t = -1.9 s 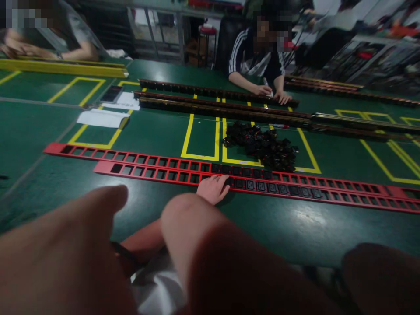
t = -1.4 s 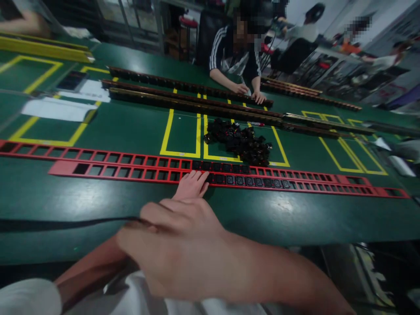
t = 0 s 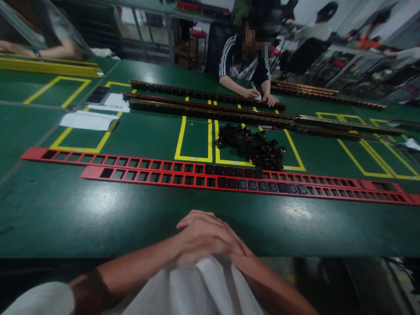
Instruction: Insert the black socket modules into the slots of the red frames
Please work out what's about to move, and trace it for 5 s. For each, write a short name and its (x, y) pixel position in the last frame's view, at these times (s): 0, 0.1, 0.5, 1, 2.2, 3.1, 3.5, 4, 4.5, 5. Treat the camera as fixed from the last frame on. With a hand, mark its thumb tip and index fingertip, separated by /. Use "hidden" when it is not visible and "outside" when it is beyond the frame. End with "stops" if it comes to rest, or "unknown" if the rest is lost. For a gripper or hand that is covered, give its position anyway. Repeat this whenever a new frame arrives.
black socket module: hidden hidden hidden hidden hidden hidden (240, 154) (240, 156) (234, 153) (201, 166)
left hand: (222, 239)/(238, 236) (198, 208)/(231, 216) (195, 179)/(199, 177) (202, 196)/(210, 186) (211, 197)/(218, 183) (209, 193)/(215, 182) (208, 192)/(214, 183) (210, 181)/(213, 168) (205, 174)/(213, 169) (196, 170)/(199, 156)

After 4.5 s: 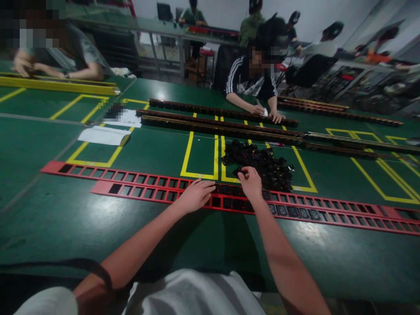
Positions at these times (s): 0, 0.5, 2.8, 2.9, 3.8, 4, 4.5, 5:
black socket module: (240, 172) (206, 184) stops
left hand: (210, 194)/(217, 189) (201, 189)/(204, 174) (203, 191)/(202, 180) stops
right hand: (240, 173)/(240, 172) (211, 180)/(210, 181) unknown

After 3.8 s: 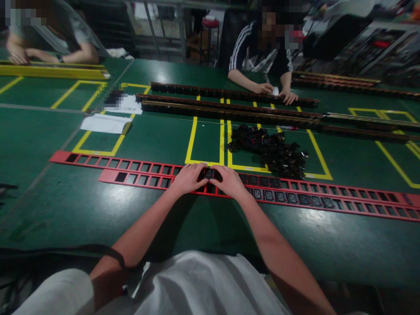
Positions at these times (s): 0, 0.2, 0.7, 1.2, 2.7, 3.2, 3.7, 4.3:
right hand: (211, 179)/(209, 169) (211, 179)/(209, 169) (212, 180)/(210, 169) (211, 180)/(210, 170) (210, 179)/(210, 171) (210, 178)/(210, 170) (211, 178)/(210, 170) (221, 164)/(220, 157)

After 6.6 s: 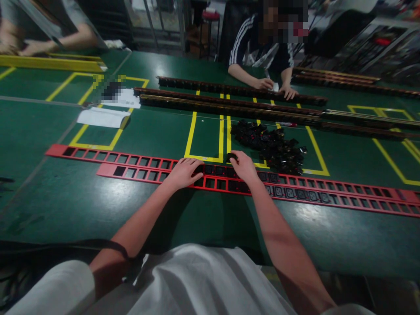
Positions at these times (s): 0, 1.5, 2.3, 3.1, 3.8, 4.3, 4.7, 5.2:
long red slotted frame: (236, 172) (254, 176) (261, 177) stops
black socket module: (232, 157) (252, 161) (228, 161) (227, 167) (227, 169) stops
left hand: (202, 173)/(204, 164) (191, 164)/(189, 166) (193, 164)/(192, 166) stops
right hand: (231, 159)/(229, 152) (252, 163)/(250, 155) (229, 161)/(225, 157) (225, 165)/(222, 165) (224, 166)/(225, 170) (224, 165)/(229, 171) (224, 165)/(225, 169) (219, 174)/(219, 165)

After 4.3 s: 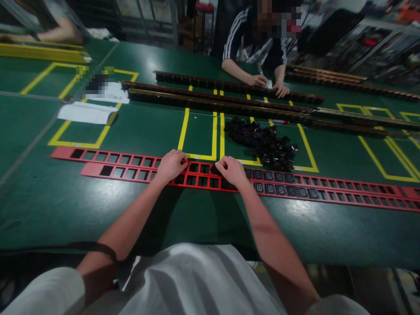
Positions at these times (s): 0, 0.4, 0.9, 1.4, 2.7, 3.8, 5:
right hand: (217, 162)/(222, 168) (217, 161)/(219, 166) (212, 171)/(212, 162) (211, 174)/(211, 164) (212, 172)/(213, 169) (212, 171)/(211, 161) (209, 173)/(212, 163)

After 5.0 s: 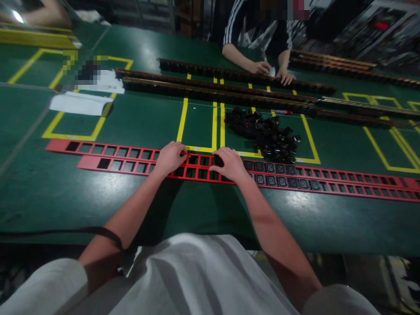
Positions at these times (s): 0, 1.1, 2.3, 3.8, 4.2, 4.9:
long red slotted frame: (254, 165) (254, 167) (253, 168) (268, 169) stops
left hand: (185, 156)/(185, 157) (185, 156)/(185, 157) (185, 156)/(185, 157) (198, 157)/(198, 160) stops
right hand: (209, 168)/(211, 157) (207, 167)/(211, 158) (213, 161)/(209, 159) (230, 161)/(224, 160) (226, 162)/(221, 160) (224, 163)/(223, 162)

